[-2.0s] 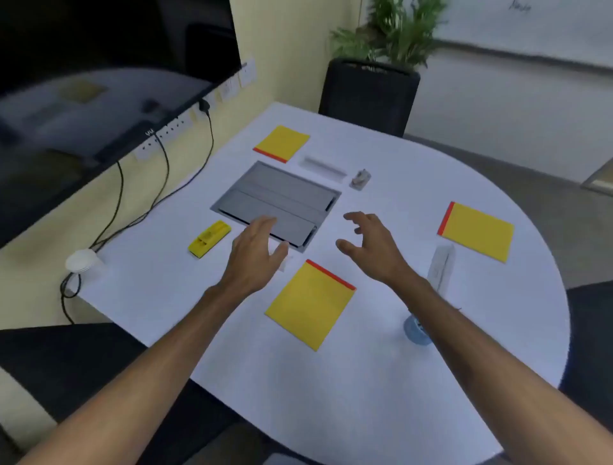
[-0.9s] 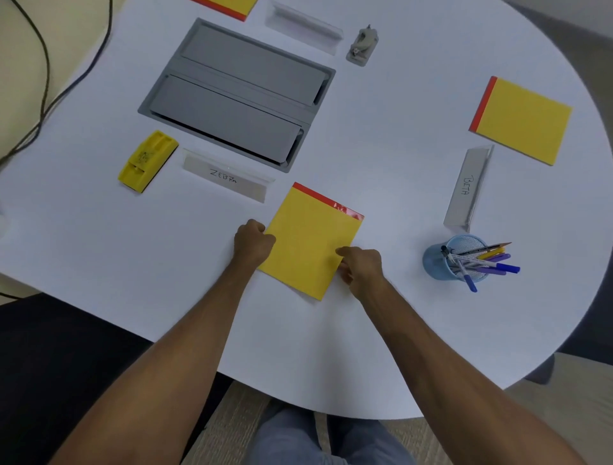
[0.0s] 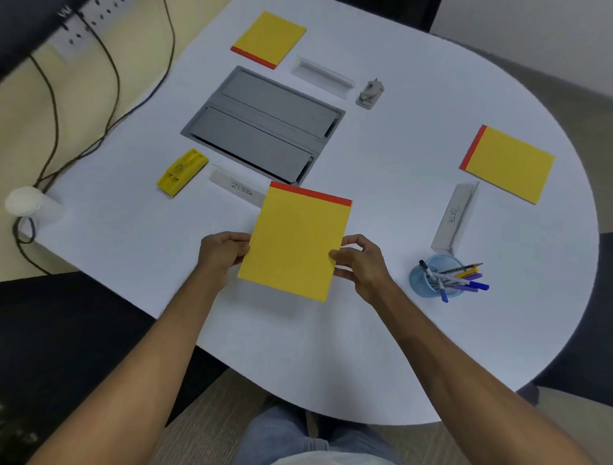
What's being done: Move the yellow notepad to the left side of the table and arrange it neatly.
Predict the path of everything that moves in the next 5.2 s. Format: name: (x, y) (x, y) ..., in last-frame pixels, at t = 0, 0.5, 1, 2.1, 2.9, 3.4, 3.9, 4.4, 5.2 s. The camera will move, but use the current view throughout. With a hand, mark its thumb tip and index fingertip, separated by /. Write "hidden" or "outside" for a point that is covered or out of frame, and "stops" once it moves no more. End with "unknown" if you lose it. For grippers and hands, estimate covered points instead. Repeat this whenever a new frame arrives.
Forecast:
yellow notepad with red binding: (296, 241) (259, 209) (154, 196) (123, 170) stops
yellow whiteboard eraser: (182, 173) (182, 173) (182, 173) (182, 173) (182, 173) (183, 170) (157, 112) stops
left hand: (246, 250)/(249, 240) (221, 246)/(225, 244) (121, 238)/(116, 231) (106, 203)/(98, 199) (104, 197)/(93, 196) (149, 185)/(138, 178) (166, 165)/(144, 157) stops
right hand: (334, 256)/(338, 246) (291, 234)/(300, 222) (205, 206)/(214, 190) (163, 147)/(158, 145) (157, 162)/(157, 149) (195, 162)/(177, 154) (159, 121)/(169, 109) (155, 124)/(163, 110) (175, 135)/(185, 120)

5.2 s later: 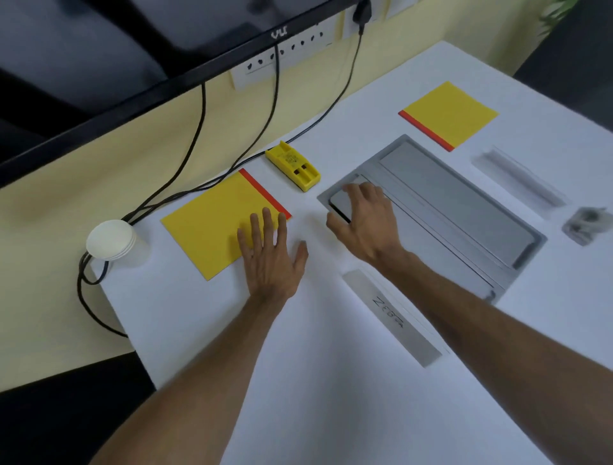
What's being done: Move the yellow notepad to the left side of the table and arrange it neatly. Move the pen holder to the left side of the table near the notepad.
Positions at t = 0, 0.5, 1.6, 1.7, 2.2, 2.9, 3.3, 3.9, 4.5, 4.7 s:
blue mesh pen holder with pens: hidden outside outside outside outside outside outside (421, 352) (350, 188) (341, 162)
left hand: (301, 243)/(276, 218) (393, 336)/(367, 292) outside outside outside outside outside (314, 336)/(294, 291) (307, 244)/(285, 223) (307, 242)/(284, 222)
right hand: (331, 216)/(346, 196) (454, 356)/(459, 322) outside outside outside outside outside (393, 394)/(437, 333) (332, 207)/(358, 178) (326, 179)/(351, 152)

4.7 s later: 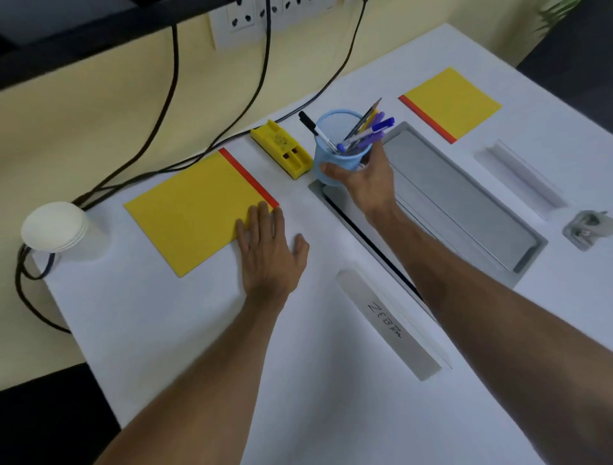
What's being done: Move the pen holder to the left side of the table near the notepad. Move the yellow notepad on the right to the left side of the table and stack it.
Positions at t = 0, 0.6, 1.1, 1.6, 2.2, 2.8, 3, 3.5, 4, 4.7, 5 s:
blue mesh pen holder with pens: (340, 147) (320, 116) stops
left hand: (296, 236)/(271, 213) (299, 235)/(269, 209) (298, 235)/(269, 210) (315, 243)/(287, 207) outside/(504, 416) unknown
right hand: (322, 165)/(352, 136) (305, 125)/(331, 103) (304, 128)/(334, 110) (395, 199)/(401, 180) outside unknown

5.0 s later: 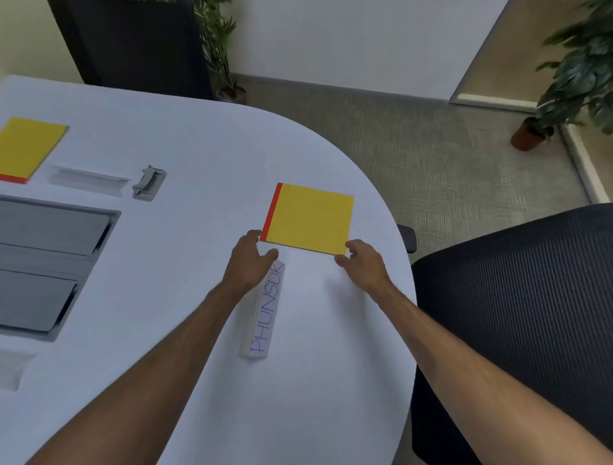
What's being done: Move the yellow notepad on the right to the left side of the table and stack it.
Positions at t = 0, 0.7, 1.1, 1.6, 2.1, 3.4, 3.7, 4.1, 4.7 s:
yellow notepad with red binding: (308, 219) (310, 219) (311, 213) (296, 230) (259, 307) outside outside outside outside
left hand: (276, 248)/(259, 230) (267, 231)/(266, 229) (268, 229)/(270, 220) (252, 257)/(254, 253) (254, 365)/(254, 358) outside outside outside outside
right hand: (338, 257)/(347, 245) (344, 238)/(348, 241) (348, 242)/(350, 237) (338, 269)/(344, 251) (311, 367)/(317, 338) outside outside outside outside

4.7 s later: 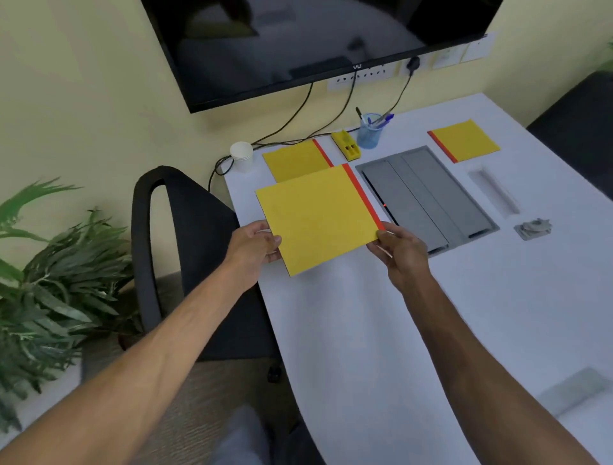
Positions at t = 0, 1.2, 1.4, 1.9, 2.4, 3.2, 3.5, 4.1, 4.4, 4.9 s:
yellow notepad with red binding: (320, 218) (300, 162) (299, 162) (297, 162) (298, 160) (298, 163) (298, 163) (298, 163) (298, 163) hidden
left hand: (280, 241)/(283, 229) (271, 175)/(276, 168) (272, 173)/(276, 168) (278, 174)/(278, 173) (283, 169)/(277, 168) (309, 208)/(304, 190) (323, 240)/(321, 221) (357, 367)/(370, 345) outside outside
right hand: (380, 235)/(379, 227) (335, 169)/(338, 165) (335, 169)/(335, 162) (337, 172)/(332, 166) (330, 172)/(335, 168) (347, 209)/(345, 203) (368, 246)/(366, 240) (427, 415)/(426, 401) outside outside

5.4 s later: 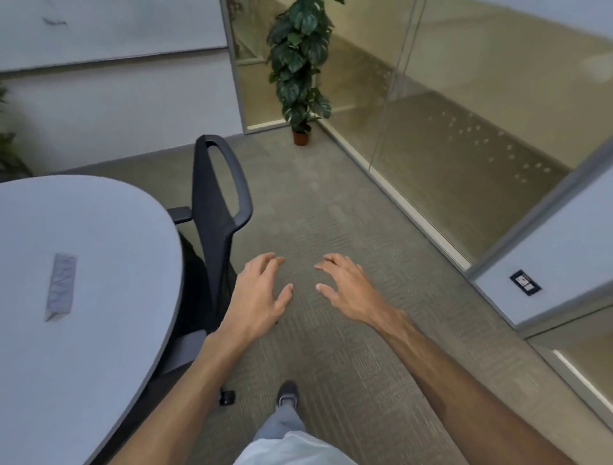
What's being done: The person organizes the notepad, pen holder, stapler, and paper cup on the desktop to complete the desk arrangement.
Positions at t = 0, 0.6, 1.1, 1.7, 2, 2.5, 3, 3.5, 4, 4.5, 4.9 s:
left hand: (292, 283)/(283, 256) (326, 171)/(315, 155) (308, 127)/(294, 107) (263, 93)/(246, 82) (222, 83)/(213, 84) (168, 69)/(161, 72) (110, 57)/(100, 61) (41, 67)/(30, 73) outside outside outside
right hand: (319, 284)/(318, 263) (353, 167)/(350, 157) (330, 119)/(325, 106) (280, 90)/(271, 85) (239, 77)/(234, 79) (180, 65)/(175, 68) (116, 55)/(108, 58) (46, 64)/(38, 68) outside outside outside

